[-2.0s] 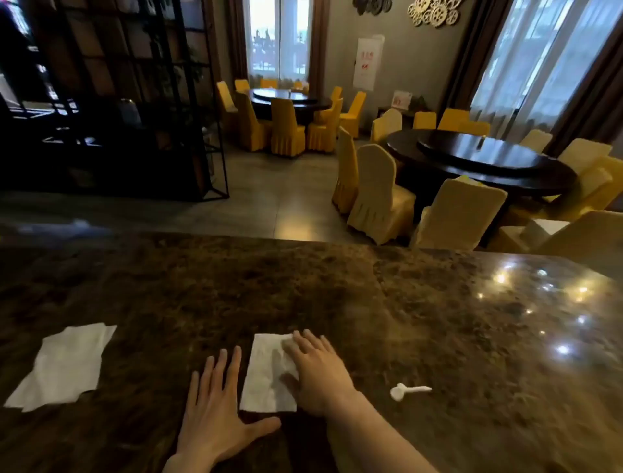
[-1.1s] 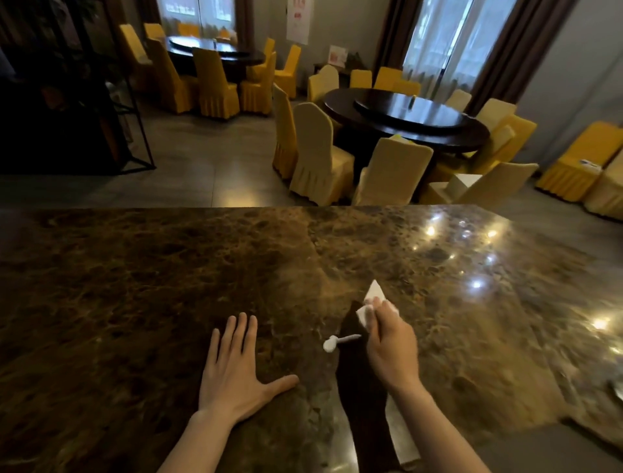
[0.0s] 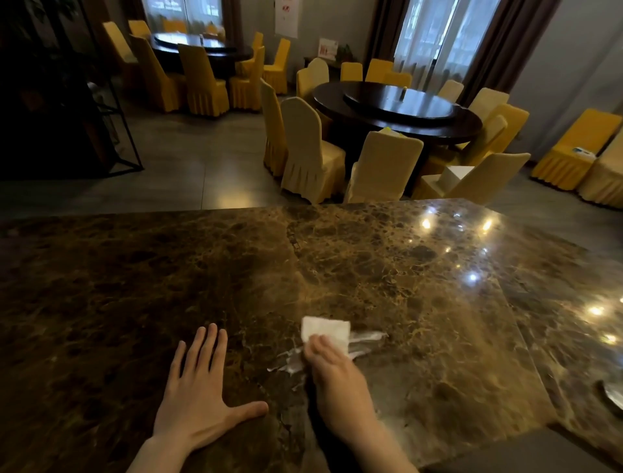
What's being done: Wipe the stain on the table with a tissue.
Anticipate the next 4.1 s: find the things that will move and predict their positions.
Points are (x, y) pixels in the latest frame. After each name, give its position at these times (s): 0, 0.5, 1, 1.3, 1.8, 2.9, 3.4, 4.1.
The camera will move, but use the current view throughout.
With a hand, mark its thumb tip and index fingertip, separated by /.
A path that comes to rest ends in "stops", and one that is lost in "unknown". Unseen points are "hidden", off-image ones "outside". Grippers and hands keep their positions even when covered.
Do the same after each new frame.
white paper tissue: (326, 334) (378, 319) (368, 327) (362, 316) (331, 345) (350, 334) (381, 316) (349, 327)
right hand: (311, 371)/(300, 343) (373, 340)/(365, 325) (361, 360)/(354, 342) (363, 333)/(358, 324) (329, 371)/(322, 363) (354, 359)/(343, 352) (381, 327)/(376, 334) (347, 343)/(345, 344)

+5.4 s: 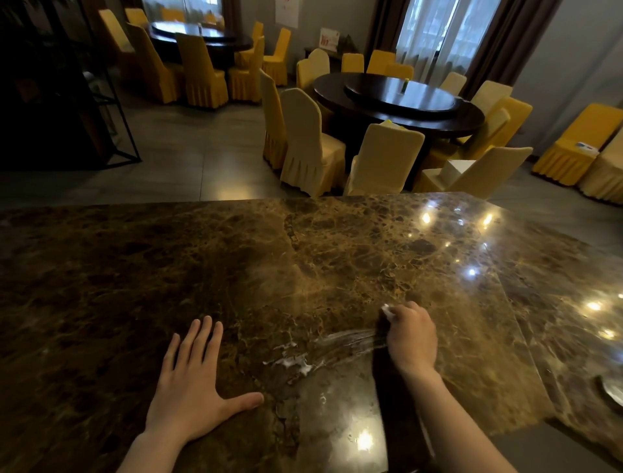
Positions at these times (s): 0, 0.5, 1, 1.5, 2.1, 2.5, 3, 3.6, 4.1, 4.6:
white paper tissue: (388, 311) (385, 305) (315, 342) (318, 342) (333, 341) (360, 336) (327, 350) (268, 354) (253, 351) (275, 357)
right hand: (395, 320)/(387, 317) (389, 310)/(384, 312) (323, 349)/(315, 343) (321, 356)/(312, 352) (340, 363)/(328, 357) (370, 359)/(357, 350) (338, 374)/(323, 368) (277, 362)/(263, 352) (258, 358)/(245, 342) (276, 372)/(267, 356)

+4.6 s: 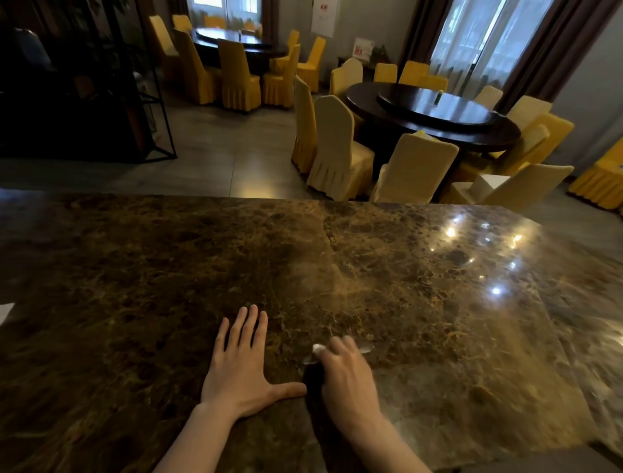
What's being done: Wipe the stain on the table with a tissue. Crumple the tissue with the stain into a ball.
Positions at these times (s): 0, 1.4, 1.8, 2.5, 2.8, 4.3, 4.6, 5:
white paper tissue: (318, 349) (355, 346) (322, 352) (387, 341) (312, 355) (406, 349) (390, 341) (391, 338)
right hand: (319, 363)/(311, 347) (357, 350)/(351, 353) (325, 354)/(321, 360) (393, 350)/(386, 353) (318, 354)/(313, 354) (409, 347)/(400, 335) (399, 354)/(389, 341) (397, 353)/(389, 348)

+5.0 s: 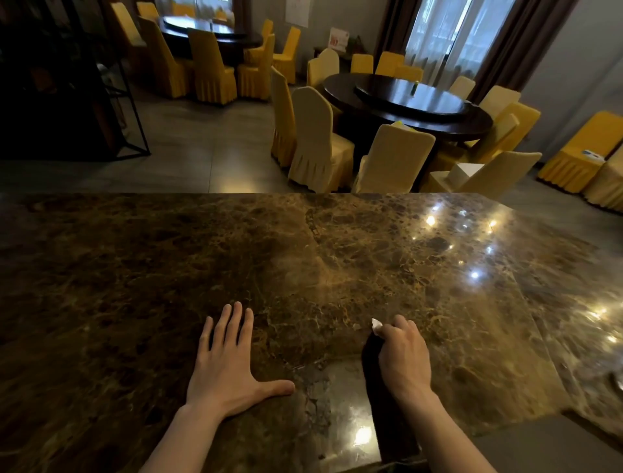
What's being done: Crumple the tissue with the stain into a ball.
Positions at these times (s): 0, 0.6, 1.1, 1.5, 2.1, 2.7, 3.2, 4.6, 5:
white paper tissue: (377, 326) (318, 339) (319, 340) (359, 339) (289, 368) hidden hidden (349, 340) (286, 361)
left hand: (296, 383)/(247, 304) (294, 384)/(246, 305) (295, 384)/(247, 304) (296, 384)/(247, 304) (293, 384)/(248, 304) (294, 383)/(246, 304) (293, 384)/(247, 304) (293, 398)/(249, 306) (292, 396)/(249, 306)
right hand: (383, 340)/(375, 336) (318, 350)/(313, 344) (322, 355)/(315, 336) (365, 349)/(358, 354) (292, 368)/(281, 357) (309, 372)/(302, 361) (292, 369)/(283, 362) (353, 346)/(358, 353) (296, 368)/(295, 373)

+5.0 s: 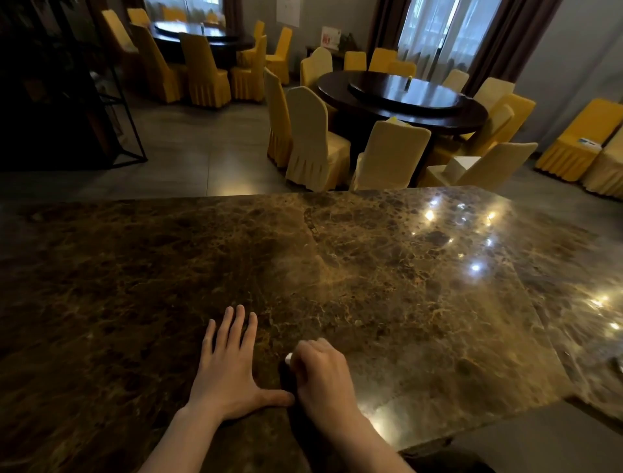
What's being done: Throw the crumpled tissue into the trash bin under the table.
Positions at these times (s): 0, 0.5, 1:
white paper tissue: (289, 360) (309, 364) outside
left hand: (296, 395)/(250, 307) (297, 395)/(250, 307) (295, 394)/(248, 321)
right hand: (299, 367)/(298, 371) (313, 369)/(313, 376) outside/(339, 469)

